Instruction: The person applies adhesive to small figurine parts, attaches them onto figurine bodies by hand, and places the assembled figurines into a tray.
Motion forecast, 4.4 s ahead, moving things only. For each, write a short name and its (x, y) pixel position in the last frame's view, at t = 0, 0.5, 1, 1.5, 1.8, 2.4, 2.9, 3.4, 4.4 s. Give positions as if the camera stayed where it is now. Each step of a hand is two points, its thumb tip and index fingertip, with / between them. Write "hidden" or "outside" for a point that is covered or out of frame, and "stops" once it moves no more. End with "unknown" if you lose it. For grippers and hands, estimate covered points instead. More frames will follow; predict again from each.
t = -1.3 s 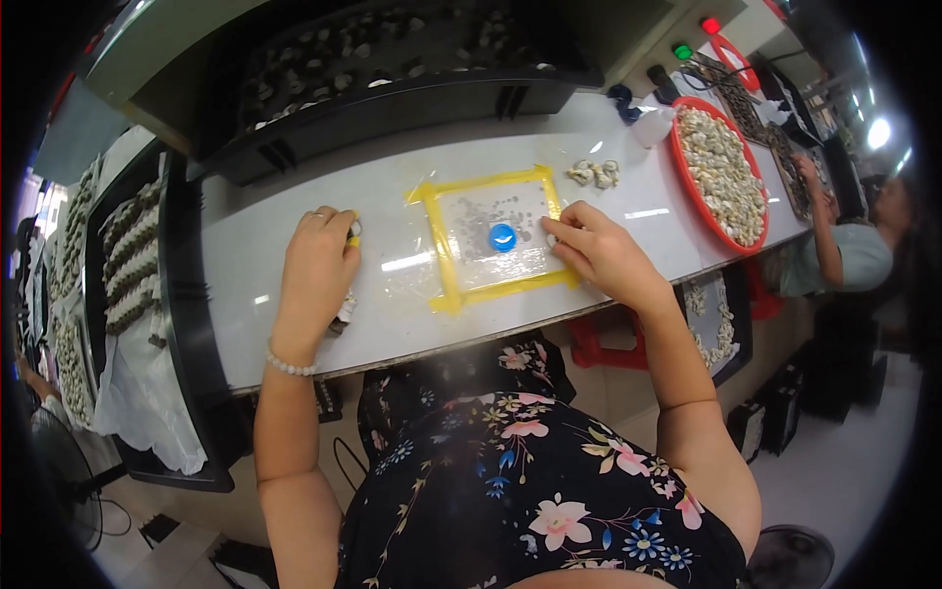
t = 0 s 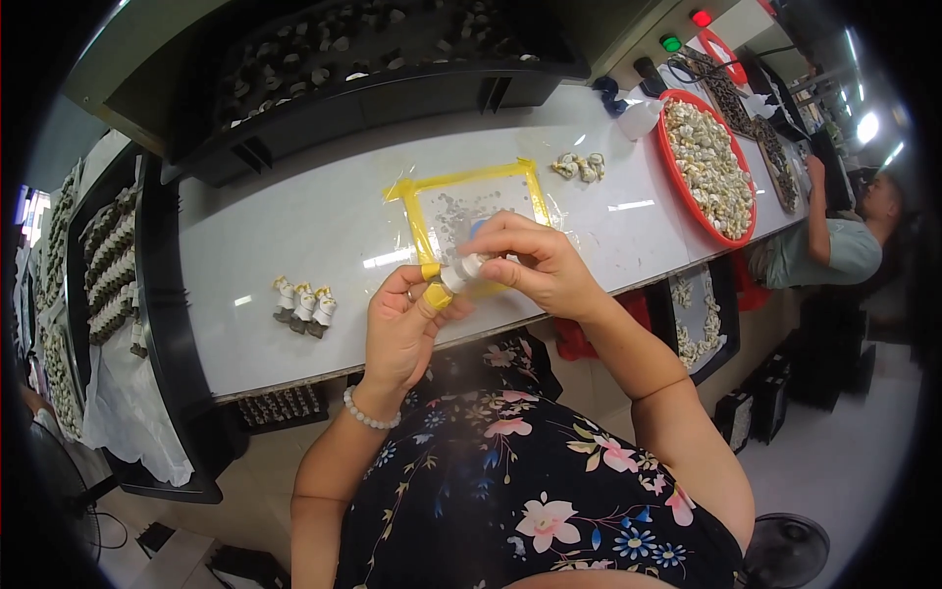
white figurine with dark base: (456, 275) (455, 279) (374, 329) (342, 311) (345, 301) hidden hidden hidden hidden
row of white and gold figurines: (303, 306) (303, 306) (303, 306) (304, 315) (326, 300) (345, 303) (136, 431) (111, 362) (125, 338)
left hand: (436, 286)/(439, 268) (443, 292)/(442, 276) (382, 345)/(371, 337) (352, 326)/(287, 303) (348, 320)/(294, 289) (317, 293)/(304, 307) (202, 406)/(150, 380) (132, 345)/(114, 348) (136, 336)/(129, 324)
right hand: (482, 270)/(465, 252) (470, 282)/(455, 259) (543, 248)/(536, 221) (544, 246)/(539, 222) (552, 245)/(545, 222) (517, 249)/(513, 224) (562, 242)/(553, 221) stops

